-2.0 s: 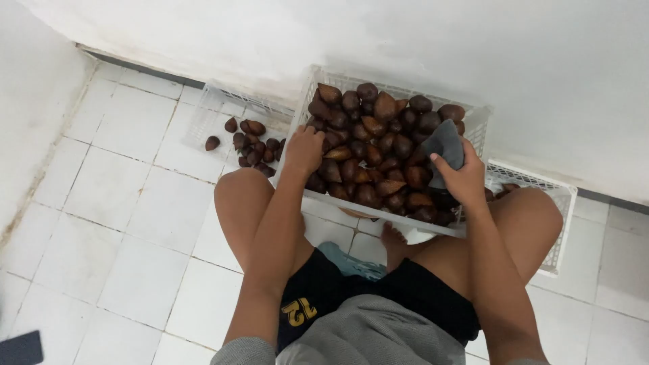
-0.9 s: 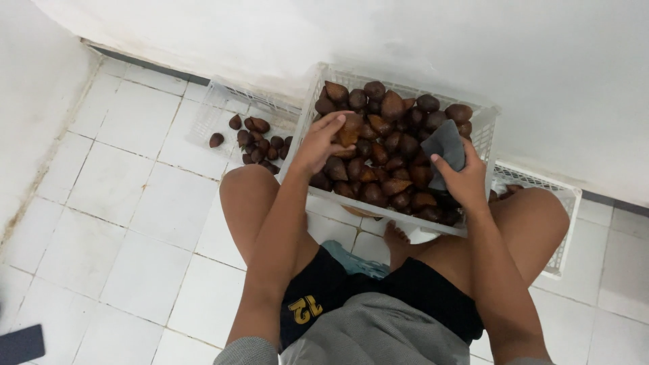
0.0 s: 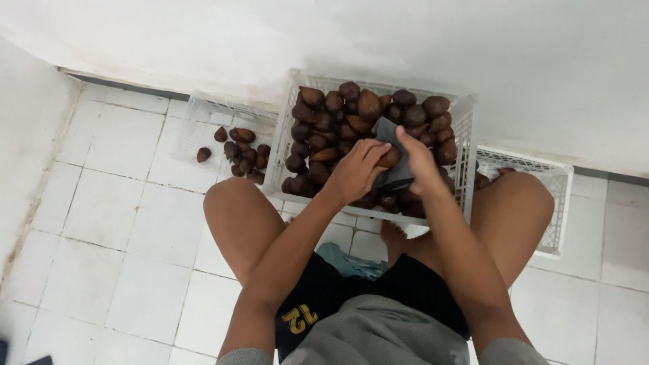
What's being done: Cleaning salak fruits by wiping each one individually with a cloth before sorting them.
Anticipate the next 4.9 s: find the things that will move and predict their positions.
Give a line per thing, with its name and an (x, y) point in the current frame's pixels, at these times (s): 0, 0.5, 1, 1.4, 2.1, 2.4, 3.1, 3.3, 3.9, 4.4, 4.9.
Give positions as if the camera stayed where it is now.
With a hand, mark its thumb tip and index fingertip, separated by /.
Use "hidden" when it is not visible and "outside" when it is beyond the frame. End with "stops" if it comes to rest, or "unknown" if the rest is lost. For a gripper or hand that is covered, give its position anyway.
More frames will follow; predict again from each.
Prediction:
grey cloth: (396, 157) (393, 155) (398, 152) (393, 174) (384, 170) (401, 157) (401, 170) (402, 161) (401, 154) (408, 140) (407, 150)
golden-brown salak fruit: (387, 156) (385, 164) (375, 154) (382, 170) (376, 168) (382, 154) (386, 164) (383, 158) (373, 148) stops
left hand: (385, 164)/(389, 146) (390, 167)/(390, 162) (381, 161)/(377, 151) (384, 177)/(386, 166) (380, 174)/(378, 166) (384, 162)/(381, 146) (386, 172)/(385, 148) (383, 169)/(388, 144) (374, 157)/(363, 138) (375, 163)/(367, 141) (370, 159)/(370, 133)
right hand: (404, 127)/(394, 134) (397, 150)/(389, 142) (396, 169)/(398, 135) (400, 144)/(391, 155) (385, 145)/(380, 143) (415, 132)/(405, 138) (401, 142)/(396, 142) (410, 140)/(405, 136) (412, 145)/(404, 130) stops

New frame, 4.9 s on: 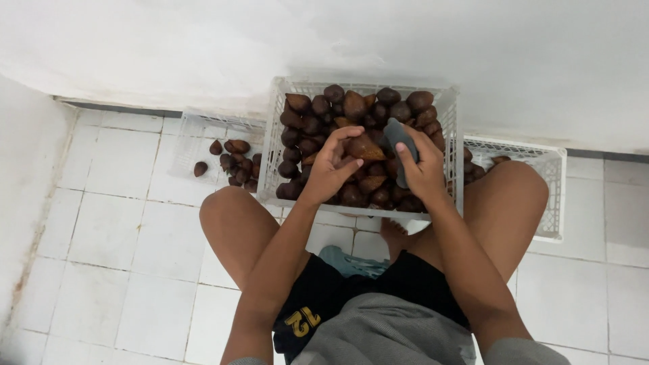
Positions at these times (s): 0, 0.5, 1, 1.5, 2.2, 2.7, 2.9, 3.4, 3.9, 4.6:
grey cloth: (400, 146) (379, 155) (406, 142) (379, 159) (382, 159) (380, 158) (370, 159) (370, 161) (384, 153) (380, 154)
golden-brown salak fruit: (365, 148) (359, 150) (350, 133) (366, 143) (361, 145) (360, 152) (360, 149) (361, 141) stops
left hand: (364, 157)/(362, 131) (374, 165)/(364, 135) (337, 136)/(338, 121) (356, 142)/(364, 135) (345, 136)/(364, 138) (351, 141)/(366, 146) (353, 142)/(364, 144) (353, 141)/(364, 140) (354, 143)/(360, 133) (357, 139)/(357, 143)
right hand: (400, 141)/(398, 123) (376, 164)/(380, 136) (409, 138)/(409, 119) (375, 169)/(380, 142) (378, 165)/(382, 145) (380, 167)/(379, 147) (371, 163)/(369, 147) (370, 171)/(370, 151) (383, 159)/(384, 138) (374, 162)/(375, 147)

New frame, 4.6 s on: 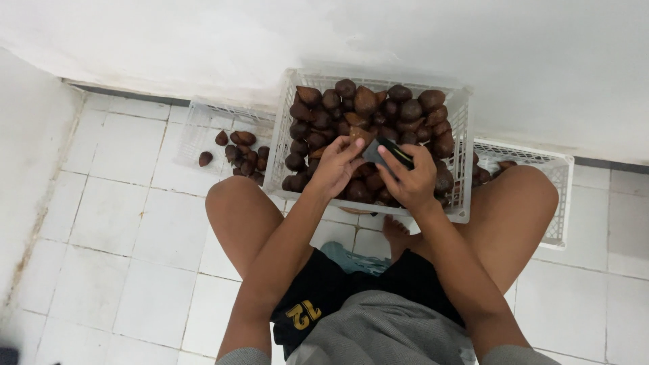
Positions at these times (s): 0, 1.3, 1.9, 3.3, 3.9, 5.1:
grey cloth: (384, 153) (394, 155) (405, 154) (411, 142) (411, 143) (403, 154)
golden-brown salak fruit: (360, 139) (375, 145) (380, 149) (379, 157) stops
left hand: (361, 138)/(361, 141) (375, 156)/(378, 135) (368, 149)/(379, 139) (371, 152)/(384, 144) stops
right hand: (378, 161)/(380, 146) (395, 154)/(396, 130) (408, 156)/(413, 129) (409, 145)/(415, 124) (409, 149)/(416, 127) (405, 148)/(404, 130)

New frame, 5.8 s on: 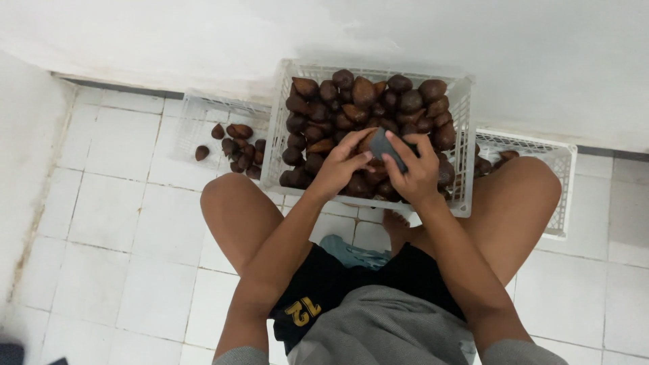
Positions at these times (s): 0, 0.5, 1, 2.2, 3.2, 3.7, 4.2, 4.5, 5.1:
grey cloth: (385, 148) (387, 148) (378, 156) (385, 163) (390, 151) (392, 147) (397, 146) (391, 154) (388, 154)
golden-brown salak fruit: (369, 144) (369, 140) hidden (368, 149) (379, 154) (376, 150) (377, 148) (375, 152) (372, 146)
left hand: (372, 152)/(376, 131) (368, 146)/(369, 133) (363, 141)/(365, 130) (368, 144)/(362, 139) (376, 162)/(379, 151) (371, 149)/(369, 144) (367, 149)/(367, 141) (370, 156)/(377, 144) (380, 156)/(369, 142)
right hand: (385, 154)/(388, 132) (386, 154)/(390, 132) (373, 167)/(383, 142) (388, 148)/(383, 129) (407, 136)/(400, 128) (411, 138)/(402, 120) (421, 132)/(402, 126) (408, 136)/(396, 120) (401, 141)/(393, 120)

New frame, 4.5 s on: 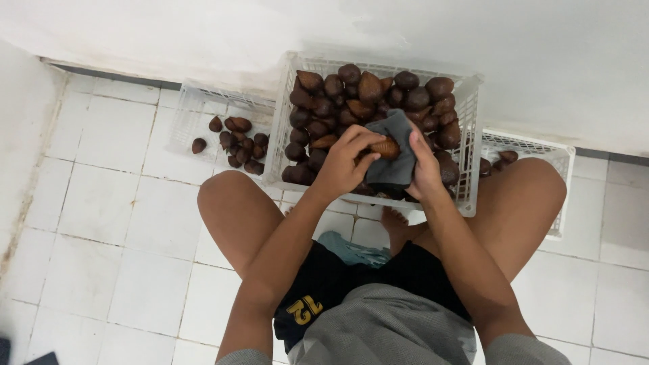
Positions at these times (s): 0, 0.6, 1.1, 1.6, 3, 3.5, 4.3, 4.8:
grey cloth: (396, 149) (395, 149) (396, 153) (390, 153) (390, 149) (388, 149) (387, 143) (389, 127)
golden-brown salak fruit: (383, 147) (378, 141) (384, 142) (379, 144) (382, 146) (373, 138) (371, 135) (373, 126)
left hand: (378, 151)/(386, 139) (386, 152)/(375, 137) (377, 149)/(376, 130) (388, 156)/(375, 135) (387, 159)/(381, 134) (376, 141)/(373, 127) (374, 144)/(363, 126) (328, 114)/(330, 125)
right hand: (416, 132)/(403, 115) (410, 136)/(401, 114) (409, 131)/(401, 121) (398, 136)/(394, 123) (408, 130)/(397, 121) (403, 129)/(396, 121) (397, 135)/(389, 122) (394, 122)/(391, 106)

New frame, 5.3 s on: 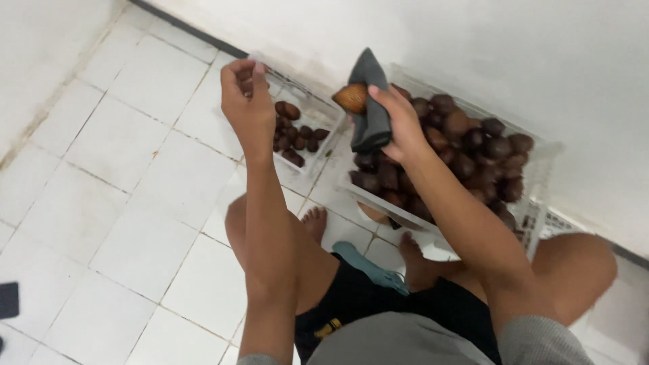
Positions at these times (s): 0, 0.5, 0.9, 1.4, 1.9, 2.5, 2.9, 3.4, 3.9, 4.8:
grey cloth: (370, 101) (283, 87) (282, 91) (281, 97) (366, 110) (447, 194) (462, 214) (478, 216) (468, 218) (540, 210)
golden-brown salak fruit: (351, 98) (277, 107) hidden hidden hidden hidden hidden hidden hidden hidden
left hand: (258, 68)/(256, 64) (232, 86)/(216, 79) (235, 76)/(224, 73) (243, 76)/(232, 72) (351, 85)/(327, 61) (457, 182)/(446, 147) (469, 200)/(453, 194) (468, 189)/(471, 167) (463, 191)/(459, 171) (444, 230)/(437, 217)
right hand: (375, 91)/(363, 84) (271, 94)/(295, 84) (285, 123)/(294, 121) (275, 100)/(297, 87) (381, 96)/(368, 99) (458, 197)/(464, 195) (469, 217)/(476, 212) (526, 207)/(505, 194) (471, 230)/(484, 198) (549, 227)/(567, 200)

